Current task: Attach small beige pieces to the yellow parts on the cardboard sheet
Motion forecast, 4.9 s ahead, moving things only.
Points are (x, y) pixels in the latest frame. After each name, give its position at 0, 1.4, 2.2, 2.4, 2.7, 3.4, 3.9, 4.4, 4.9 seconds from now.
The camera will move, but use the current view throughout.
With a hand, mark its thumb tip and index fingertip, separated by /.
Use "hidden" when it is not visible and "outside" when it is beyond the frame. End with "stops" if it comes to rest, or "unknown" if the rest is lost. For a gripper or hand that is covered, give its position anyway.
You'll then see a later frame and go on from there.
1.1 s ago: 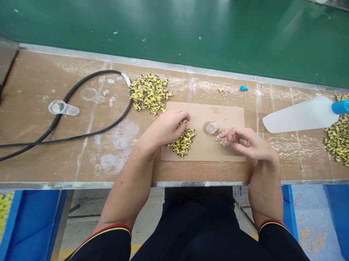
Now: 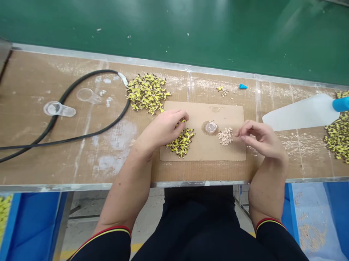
small yellow and black part: hidden (180, 132) (202, 137) (205, 138) (203, 139) (205, 141) (202, 130) (186, 112) (192, 115)
tiny beige piece: (236, 136) (235, 129) (221, 133) (220, 138) (217, 142) (216, 144) (221, 133) (216, 127) (216, 126)
left hand: (183, 123)/(186, 124) (195, 125)/(201, 125) (213, 138)/(216, 140) (216, 141)/(220, 141) (216, 142)/(216, 146) (217, 144)/(215, 148) (208, 136)/(213, 132) (193, 114)/(200, 118) (199, 118)/(199, 114)
right hand: (238, 137)/(239, 138) (236, 130)/(236, 129) (226, 135)/(222, 137) (220, 140)/(219, 142) (216, 144)/(216, 144) (214, 144)/(215, 145) (220, 133)/(218, 136) (217, 128)/(215, 129) (219, 127)/(216, 129)

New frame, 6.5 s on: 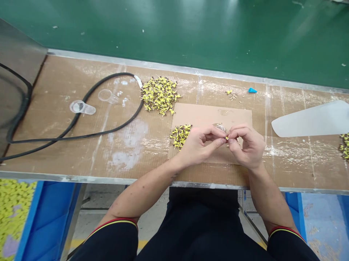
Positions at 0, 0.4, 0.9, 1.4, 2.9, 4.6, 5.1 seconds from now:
small yellow and black part: (227, 138) (226, 138) (225, 139) (227, 138) (228, 142) (143, 90) hidden
left hand: (228, 142)/(227, 141) (223, 140)/(225, 142) (223, 141)/(224, 144) (226, 141)/(226, 143) (227, 144)/(226, 144) (148, 89)/(145, 87) (163, 102)/(168, 102)
right hand: (230, 138)/(229, 141) (228, 138)/(228, 141) (226, 140)/(228, 143) (228, 140)/(227, 139) (228, 145)/(227, 145) unknown

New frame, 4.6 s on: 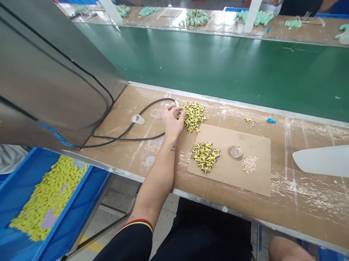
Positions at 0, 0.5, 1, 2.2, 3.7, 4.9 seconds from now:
tiny beige piece: hidden hidden hidden hidden (240, 161) (241, 151)
left hand: (183, 111)/(181, 110) (194, 122)/(198, 123) (210, 145)/(212, 144) (219, 138)/(222, 139) (241, 161)/(237, 164) (224, 140)/(226, 139)

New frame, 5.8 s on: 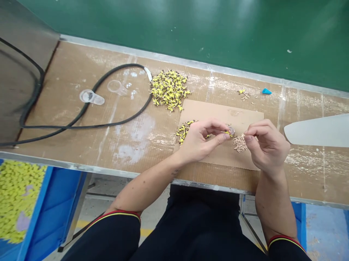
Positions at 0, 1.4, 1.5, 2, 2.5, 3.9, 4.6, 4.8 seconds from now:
small yellow and black part: (227, 133) (234, 139) (234, 140) (234, 142) (232, 137) hidden hidden hidden
small yellow and black part: hidden hidden hidden hidden hidden (211, 117) (220, 129) (226, 136)
tiny beige piece: (244, 134) (236, 138) (236, 138) hidden hidden hidden hidden hidden
tiny beige piece: hidden hidden hidden hidden hidden hidden (258, 133) (248, 135)
left hand: (235, 138)/(230, 134) (236, 143)/(234, 144) (235, 143)/(233, 144) (234, 144)/(234, 147) (230, 138)/(230, 140) (216, 115)/(203, 118) (226, 129)/(214, 128) (227, 135)/(223, 139)
right hand: (243, 135)/(243, 138) (236, 139)/(236, 143) (235, 139)/(236, 143) (233, 143)/(237, 147) (241, 140)/(241, 144) (247, 136)/(244, 139) (259, 135)/(262, 138) (249, 135)/(255, 129)

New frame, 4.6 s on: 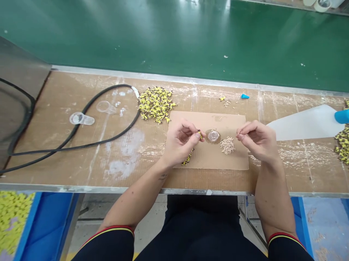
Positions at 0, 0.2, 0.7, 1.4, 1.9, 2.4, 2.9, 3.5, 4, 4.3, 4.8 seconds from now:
small yellow and black part: (200, 136) (205, 141) hidden hidden (198, 134) (196, 130) (205, 135) (212, 142) stops
tiny beige piece: (237, 135) (226, 137) (214, 146) (212, 147) (219, 136) (215, 136) (220, 137) (217, 143) (216, 143) (216, 143) hidden
left hand: (204, 135)/(195, 135) (206, 140)/(204, 144) (212, 149)/(214, 149) (211, 147)/(211, 151) (201, 131)/(203, 133) (200, 132)/(199, 127) (207, 137)/(206, 133) (212, 143)/(214, 141) (213, 144)/(215, 142) stops
right hand: (238, 136)/(240, 139) (227, 138)/(230, 132) (214, 149)/(215, 148) (213, 147)/(209, 146) (220, 137)/(218, 139) (218, 136)/(216, 138) (222, 136)/(220, 139) (219, 142)/(217, 146) (218, 143)/(217, 146) stops

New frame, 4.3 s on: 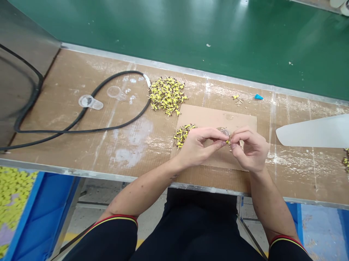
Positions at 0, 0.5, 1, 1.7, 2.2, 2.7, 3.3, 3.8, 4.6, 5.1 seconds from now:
left hand: (227, 143)/(231, 143) (227, 143)/(231, 143) (225, 143)/(230, 146) (222, 145)/(224, 132) (172, 96)/(167, 93) (147, 86)/(146, 80) (198, 137)/(206, 135) (194, 130)/(198, 128) (192, 126)/(195, 129) (199, 127)/(198, 129)
right hand: (231, 142)/(230, 146) (230, 141)/(229, 146) (228, 143)/(228, 146) (225, 146)/(228, 149) (246, 134)/(248, 123) (252, 134)/(249, 131) (245, 137)/(236, 138) (244, 140)/(241, 144) (247, 134)/(245, 133) (251, 133)/(245, 134)

